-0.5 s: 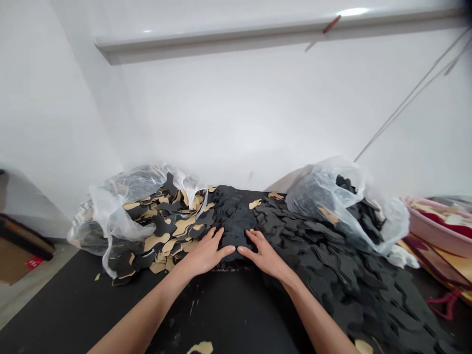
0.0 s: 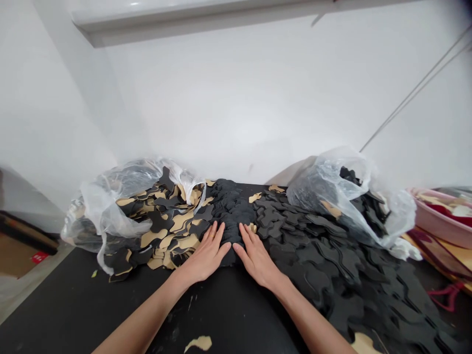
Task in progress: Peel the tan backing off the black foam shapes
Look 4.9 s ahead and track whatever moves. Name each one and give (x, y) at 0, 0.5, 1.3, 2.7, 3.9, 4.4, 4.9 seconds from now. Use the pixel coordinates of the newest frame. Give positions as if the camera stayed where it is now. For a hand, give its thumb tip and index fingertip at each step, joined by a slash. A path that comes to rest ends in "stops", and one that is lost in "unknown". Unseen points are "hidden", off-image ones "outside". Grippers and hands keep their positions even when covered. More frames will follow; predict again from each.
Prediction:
row of stacked black foam shapes: (232, 218) (229, 219) (232, 221) (230, 230) (231, 235) stops
plain black foam shape: hidden hidden hidden hidden (221, 345) (222, 346) outside
adhesive black foam shape: hidden hidden hidden hidden hidden (194, 235) (187, 267)
left hand: (230, 243)/(223, 224) (236, 265)/(230, 233) (232, 286)/(231, 244) unknown
right hand: (235, 246)/(240, 226) (236, 253)/(241, 228) (235, 263)/(241, 233) (222, 179)/(223, 175) (241, 336)/(235, 334) (242, 339)/(239, 336) (217, 311)/(217, 294)

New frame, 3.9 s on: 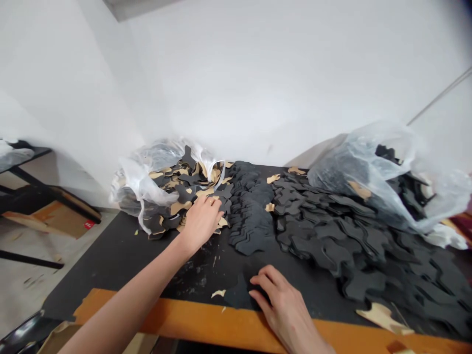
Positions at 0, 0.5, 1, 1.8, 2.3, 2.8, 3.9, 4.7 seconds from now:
adhesive black foam shape: hidden (215, 207) (214, 227) (240, 315) (243, 321) (244, 323) (277, 343) (254, 293)
adhesive black foam shape: hidden hidden (207, 245) (223, 269) (223, 269) (223, 269) (228, 274) (200, 261)
tan backing paper: hidden hidden hidden hidden hidden hidden (257, 335) (253, 306)
left hand: (220, 213)/(220, 209) (213, 209)/(209, 207) (217, 226)/(211, 234) (238, 304)/(238, 314) (240, 310)/(241, 320) (239, 310)/(239, 320) (229, 281)/(236, 273) (239, 308)/(247, 298)
right hand: (259, 289)/(253, 287) (259, 291)/(257, 289) (241, 263)/(239, 252) (246, 304)/(247, 316) (247, 310)/(249, 322) (248, 312)/(251, 324) (282, 344)/(274, 343) (260, 302)/(262, 293)

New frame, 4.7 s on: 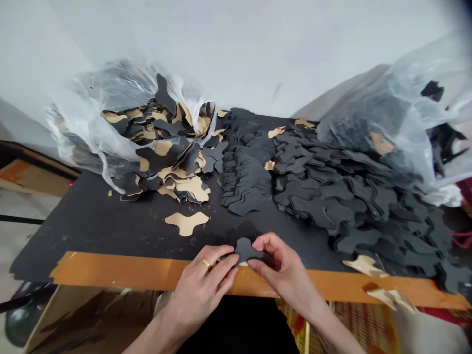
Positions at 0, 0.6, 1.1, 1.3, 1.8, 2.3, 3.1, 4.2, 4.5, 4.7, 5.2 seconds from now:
plain black foam shape: (248, 234) (248, 234) (248, 234) (248, 234) (248, 234) (248, 234) (248, 234) (238, 250) stops
adhesive black foam shape: (246, 252) (238, 243) (237, 241) (237, 241) (237, 241) (237, 241) (238, 241) (236, 247) stops
tan backing paper: (244, 264) (241, 255) (240, 255) (240, 255) (240, 255) (240, 255) (239, 255) (242, 284) (258, 351) (258, 351) hidden
left hand: (230, 266)/(239, 258) (229, 258)/(238, 250) (228, 256)/(237, 248) (228, 256)/(237, 248) (228, 256)/(237, 248) (228, 257)/(237, 247) (231, 259)/(242, 244) (225, 256)/(236, 235) (225, 256)/(236, 242) (221, 255)/(236, 252) (222, 256)/(235, 256)
right hand: (251, 260)/(254, 252) (253, 254)/(245, 245) (253, 252)/(242, 243) (252, 252)/(242, 243) (252, 252)/(242, 243) (252, 252)/(241, 243) (251, 253)/(241, 243) (259, 290)/(254, 296) (264, 272)/(261, 261) (261, 256)/(246, 251) (260, 262)/(245, 255)

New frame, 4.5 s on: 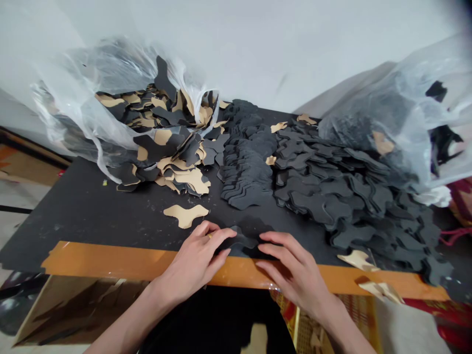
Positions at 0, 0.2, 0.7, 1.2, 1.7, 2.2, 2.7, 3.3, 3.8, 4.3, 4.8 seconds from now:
plain black foam shape: (242, 244) (239, 243) (239, 243) (239, 243) (239, 243) (239, 243) (239, 243) (235, 244) (239, 248) (323, 193) (250, 200)
adhesive black foam shape: (240, 241) (239, 240) (240, 240) (240, 240) (239, 239) (239, 238) (237, 238) (236, 240) (240, 246) (327, 190) (251, 199)
left hand: (225, 248)/(236, 235) (220, 248)/(235, 245) (221, 248)/(234, 248) (220, 247)/(232, 250) (220, 246)/(230, 250) (220, 246)/(228, 251) (217, 255)/(229, 248) (220, 251)/(221, 239) (221, 252)/(224, 247) (197, 226)/(206, 215) (187, 223)/(191, 213)
right hand: (264, 265)/(261, 254) (260, 249)/(246, 244) (259, 255)/(244, 248) (259, 258)/(244, 250) (257, 254)/(245, 250) (261, 257)/(245, 251) (259, 259)/(245, 250) (257, 261)/(249, 255) (257, 253)/(258, 252) (334, 209)/(340, 202) (255, 203)/(254, 192)

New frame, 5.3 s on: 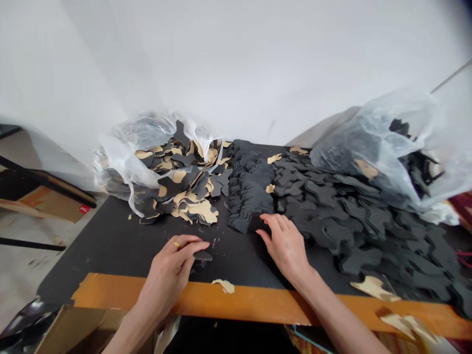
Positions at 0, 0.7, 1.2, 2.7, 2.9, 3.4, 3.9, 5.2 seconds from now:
adhesive black foam shape: (199, 256) (211, 272) (241, 300) (245, 299) (246, 298) (257, 316) (244, 280) (245, 258)
tan backing paper: hidden hidden hidden hidden hidden (253, 310) (247, 299) (247, 268)
left hand: (191, 252)/(208, 248) (206, 275)/(213, 251) (233, 294)/(238, 300) (239, 287)/(240, 291) (238, 288)/(247, 281) (242, 304)/(250, 315) (239, 285)/(239, 256) (240, 265)/(245, 256)
right hand: (262, 227)/(260, 220) (266, 232)/(261, 220) (268, 231)/(262, 226) (245, 287)/(247, 294) (246, 288)/(249, 293) (248, 295)/(255, 302) (253, 281)/(258, 272) (258, 266)/(248, 255)

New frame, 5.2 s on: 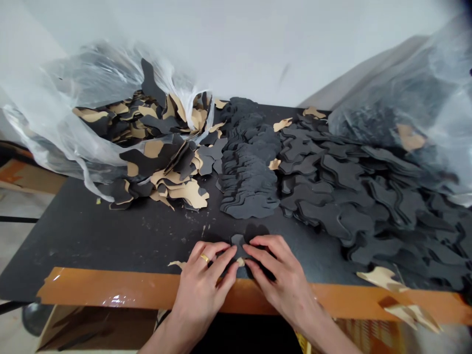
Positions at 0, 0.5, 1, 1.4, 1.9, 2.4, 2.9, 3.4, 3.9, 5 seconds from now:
adhesive black foam shape: (238, 247) (237, 246) (238, 245) (239, 245) (241, 244) (240, 248) (243, 256) (240, 251) (239, 251) (241, 230)
plain black foam shape: (238, 249) (238, 249) (238, 249) (238, 249) (238, 249) (238, 249) (238, 249) (240, 251) (239, 251) (239, 230)
left hand: (232, 259)/(238, 249) (232, 258)/(238, 248) (233, 258)/(238, 248) (235, 260)/(243, 247) (229, 255)/(240, 247) (230, 258)/(240, 247) (227, 259)/(241, 251) (228, 265)/(234, 264) (225, 265)/(231, 251) (246, 234)/(245, 230)
right hand: (253, 259)/(242, 248) (253, 258)/(242, 248) (253, 257)/(242, 247) (254, 258)/(241, 246) (255, 262)/(242, 253) (254, 264)/(244, 271) (264, 264)/(254, 256) (264, 263)/(255, 262) (260, 260)/(258, 252) (251, 236)/(258, 238)

